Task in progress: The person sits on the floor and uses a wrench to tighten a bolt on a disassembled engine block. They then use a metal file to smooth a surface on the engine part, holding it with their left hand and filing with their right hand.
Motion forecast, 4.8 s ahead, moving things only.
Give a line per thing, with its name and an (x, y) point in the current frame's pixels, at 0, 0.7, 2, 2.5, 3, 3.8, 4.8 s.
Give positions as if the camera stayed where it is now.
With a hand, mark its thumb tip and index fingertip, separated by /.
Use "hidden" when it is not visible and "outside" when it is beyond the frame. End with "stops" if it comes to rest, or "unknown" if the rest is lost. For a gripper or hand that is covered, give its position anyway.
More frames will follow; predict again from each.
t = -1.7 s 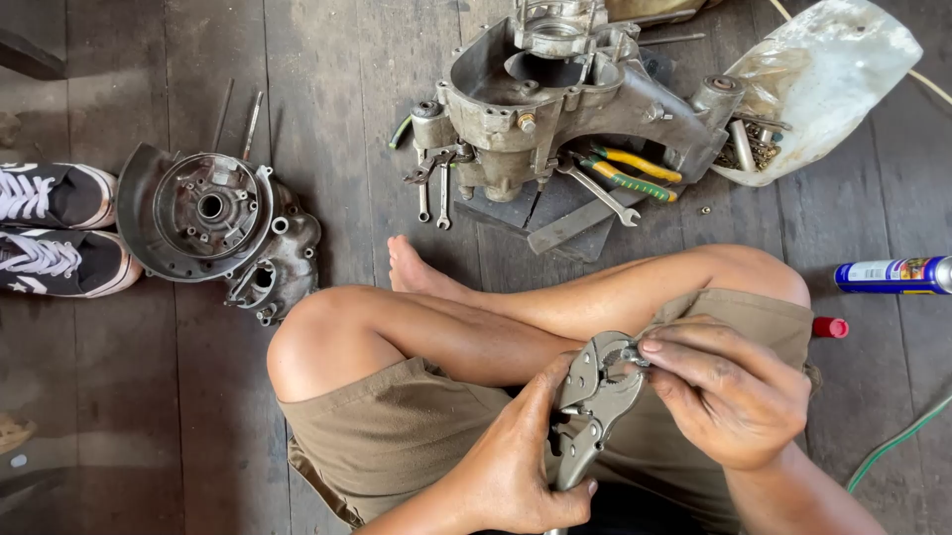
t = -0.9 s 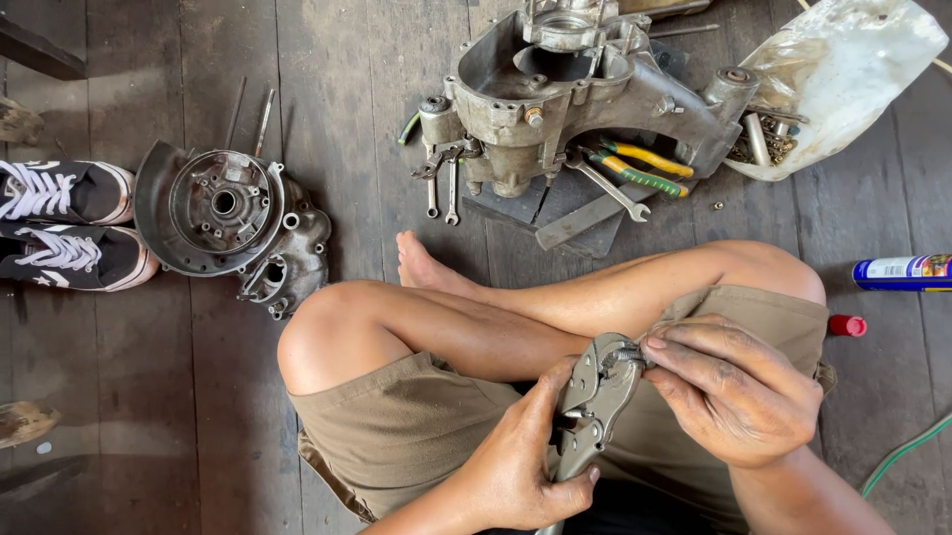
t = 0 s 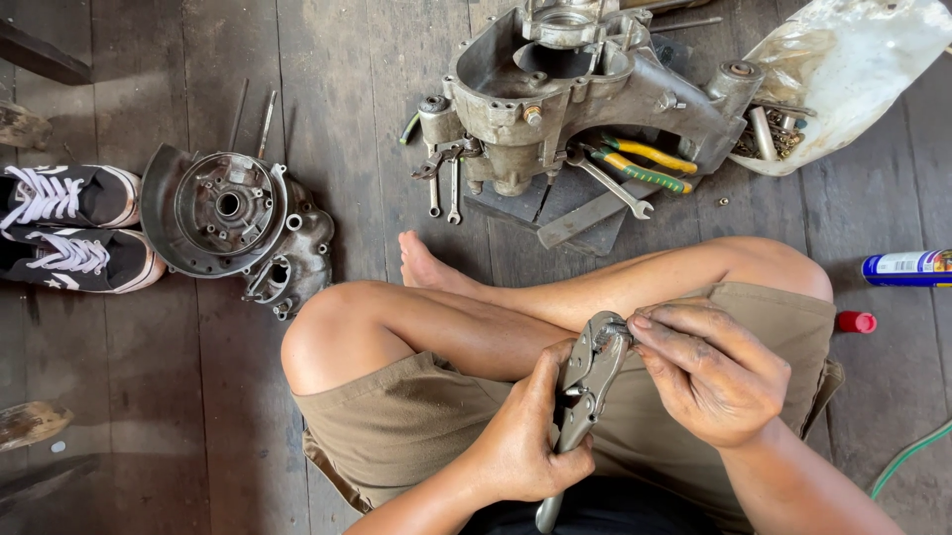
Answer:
silver locking pliers: (580, 398) (536, 307) (589, 471) (632, 477) outside (701, 442) (656, 414)
short threaded bolt with nut: (619, 330) (508, 250) (570, 411) (630, 413) (884, 463) (695, 408) hidden
left hand: (583, 442)/(589, 350) (556, 334)/(560, 274) outside/(633, 530) outside outside (728, 486)/(721, 479) (683, 469)/(673, 466)
right hand: (634, 340)/(644, 329) (544, 409)/(556, 304) unknown

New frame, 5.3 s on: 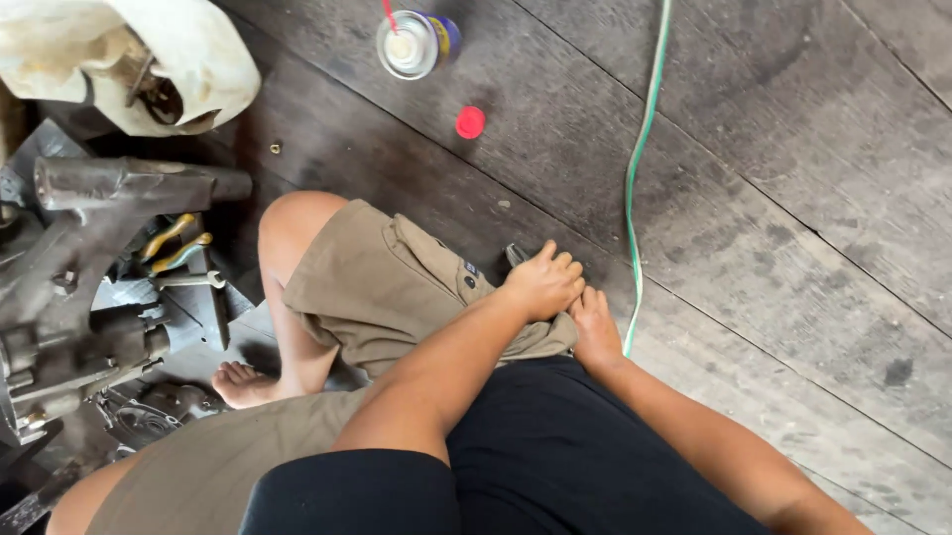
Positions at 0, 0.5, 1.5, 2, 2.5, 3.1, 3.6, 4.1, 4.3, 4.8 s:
silver locking pliers: (519, 259) (536, 260) (575, 245) (404, 368) (232, 499) (194, 442) (197, 393) (226, 368) (217, 374) (234, 340)
short threaded bolt with nut: hidden hidden hidden (378, 304) (207, 500) (187, 427) (166, 360) (187, 346) (172, 350) (185, 327)
left hand: (575, 291)/(569, 288) (590, 286)/(584, 285) (604, 214)/(610, 201) (360, 486)/(329, 374) outside (115, 527)/(79, 474) (151, 411)/(173, 350) (177, 361)/(186, 340) (192, 379)/(222, 350) (194, 355)/(198, 338)
right hand: (561, 323)/(570, 310) (572, 322)/(584, 302) (574, 281)/(565, 260) (444, 370)/(421, 337) (320, 418)/(296, 393) (271, 410)/(253, 383) (245, 421)/(238, 419) (269, 395)/(265, 371) (245, 410)/(241, 399) (287, 337)/(305, 343)

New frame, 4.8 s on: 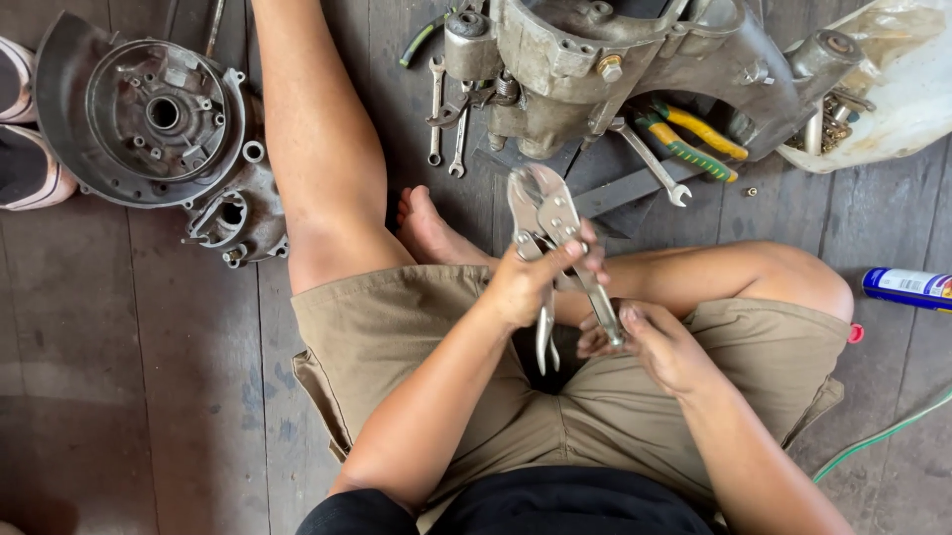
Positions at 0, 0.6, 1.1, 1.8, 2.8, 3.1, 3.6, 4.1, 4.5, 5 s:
silver locking pliers: (558, 250) (557, 243) (557, 242) (557, 238) (713, 314) (689, 292) (674, 276) (649, 288) (591, 297) (584, 296)
short threaded bolt with nut: (524, 175) (513, 180) (504, 184) (504, 184) (504, 184) (504, 184) (509, 193) (513, 201) (588, 256) (574, 255)
left hand: (588, 247)/(601, 236) (590, 244)/(602, 227) (589, 244)/(604, 223) (586, 237)/(600, 215) (601, 329)/(599, 344) (613, 337)/(614, 349) (503, 178)/(503, 176) (515, 207)/(513, 193) (576, 252)/(570, 244) (568, 250)/(563, 247)
right hand: (620, 312)/(605, 325) (603, 321)/(590, 335) (599, 320)/(599, 342) (590, 316)/(607, 314) (679, 383)/(641, 303) (664, 359)/(634, 285) (669, 339)/(629, 260) (633, 353)/(608, 277) (570, 357)/(574, 295) (569, 355)/(567, 301)

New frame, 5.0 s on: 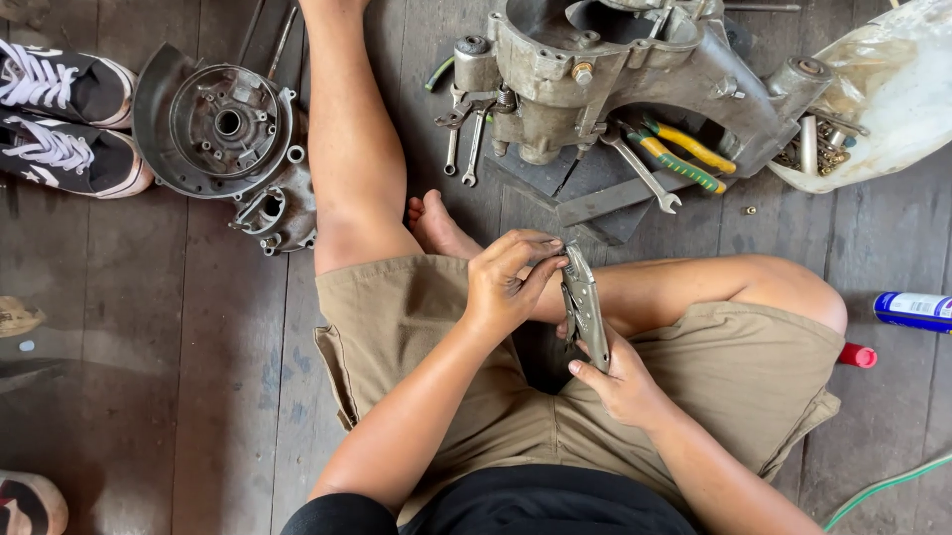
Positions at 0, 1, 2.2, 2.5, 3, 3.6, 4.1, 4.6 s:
silver locking pliers: (585, 312) (557, 306) (537, 266) (488, 246) (513, 257) (610, 215) (668, 222) (570, 189)
short threaded bolt with nut: (564, 248) (535, 274) (504, 227) (434, 198) (479, 214) (590, 160) (692, 193) (568, 132)
left hand: (564, 254)/(559, 251) (590, 297)/(596, 293) (586, 266)/(588, 274) (529, 237)/(546, 250) (561, 257)/(564, 251) (726, 218)/(730, 223) (758, 235)/(738, 218) (622, 209)/(616, 200)
right hand: (568, 367)/(568, 316) (567, 319)/(586, 288) (552, 298)/(571, 256) (540, 303)/(551, 251) (541, 284)/(555, 244) (702, 198)/(657, 146) (672, 176)/(657, 136) (559, 243)/(589, 196)

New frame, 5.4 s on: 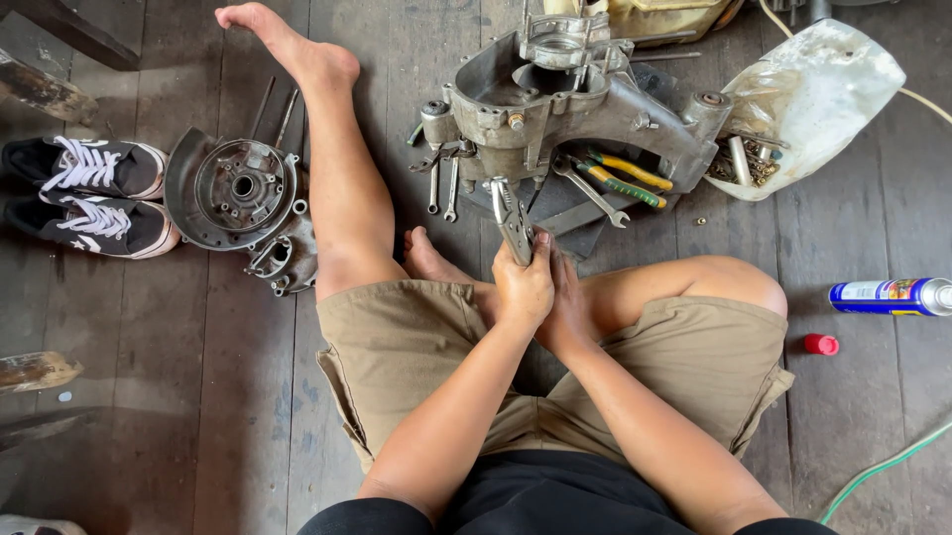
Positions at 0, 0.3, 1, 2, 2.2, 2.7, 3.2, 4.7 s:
silver locking pliers: (515, 230) (530, 237) (533, 206) (499, 246) (496, 289) (503, 341) (510, 343) (493, 346)
short threaded bolt with nut: (494, 184) (523, 192) (523, 162) (511, 227) (487, 239) (508, 325) (555, 370) (503, 286)
large silver open-end wrench: (592, 193) (592, 193) (592, 193) (575, 190) (580, 191) (565, 326) (605, 403) (522, 339)
left hand: (545, 231)/(545, 239) (555, 238)/(555, 241) (572, 221)/(556, 239) (511, 250)/(518, 242) (481, 250)/(503, 250) (482, 314)/(517, 320) (540, 363)/(504, 334) (499, 369)/(525, 362)
right hand: (517, 285)/(535, 245) (512, 279)/(533, 244) (518, 279)/(539, 252) (652, 220)/(647, 212) (650, 265)/(643, 238) (610, 365)/(599, 329) (716, 429)/(671, 391) (563, 365)/(549, 367)

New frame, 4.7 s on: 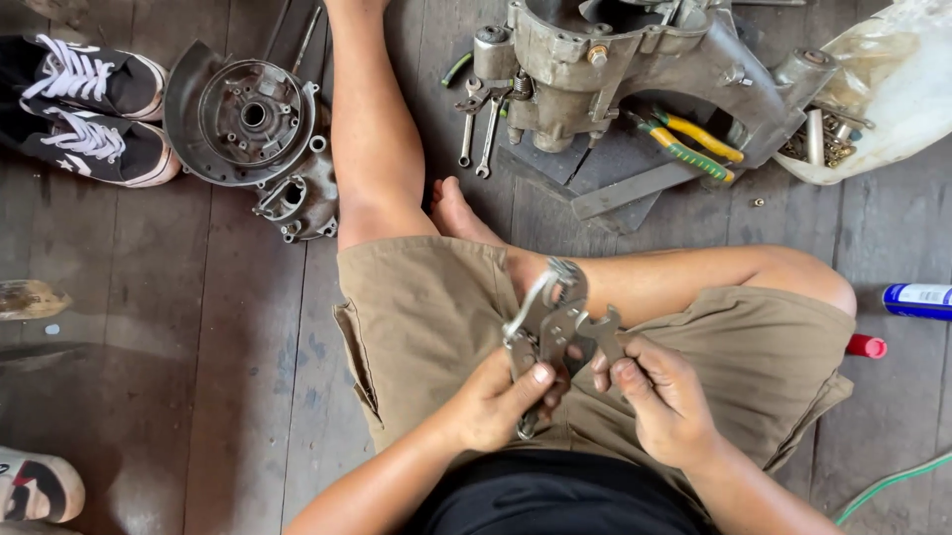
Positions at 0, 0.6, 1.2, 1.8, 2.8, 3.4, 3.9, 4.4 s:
silver locking pliers: (541, 339) (582, 380) (588, 403) (607, 423) (605, 450) (588, 382) (595, 371) (546, 352)
short threaded bolt with nut: (562, 270) (626, 335) (630, 360) (661, 387) (700, 478) (674, 414) (655, 335) (631, 373)
large silver open-end wrench: (613, 349) (641, 372) (652, 381) (691, 395) (755, 428) (713, 377) (708, 323) (671, 340)
left hand: (549, 369)/(575, 362) (592, 424)/(592, 409) (581, 475)/(582, 460) (585, 485)/(589, 470) (569, 451)/(564, 418) (543, 368)/(535, 342) (581, 414)/(578, 397) (512, 341)/(506, 322)
right hand: (618, 370)/(599, 368) (637, 383)/(623, 397) (636, 401)/(665, 413) (698, 414)/(700, 402) (784, 451)/(823, 406) (739, 407)/(779, 388) (720, 339)/(757, 314) (674, 360)/(707, 325)

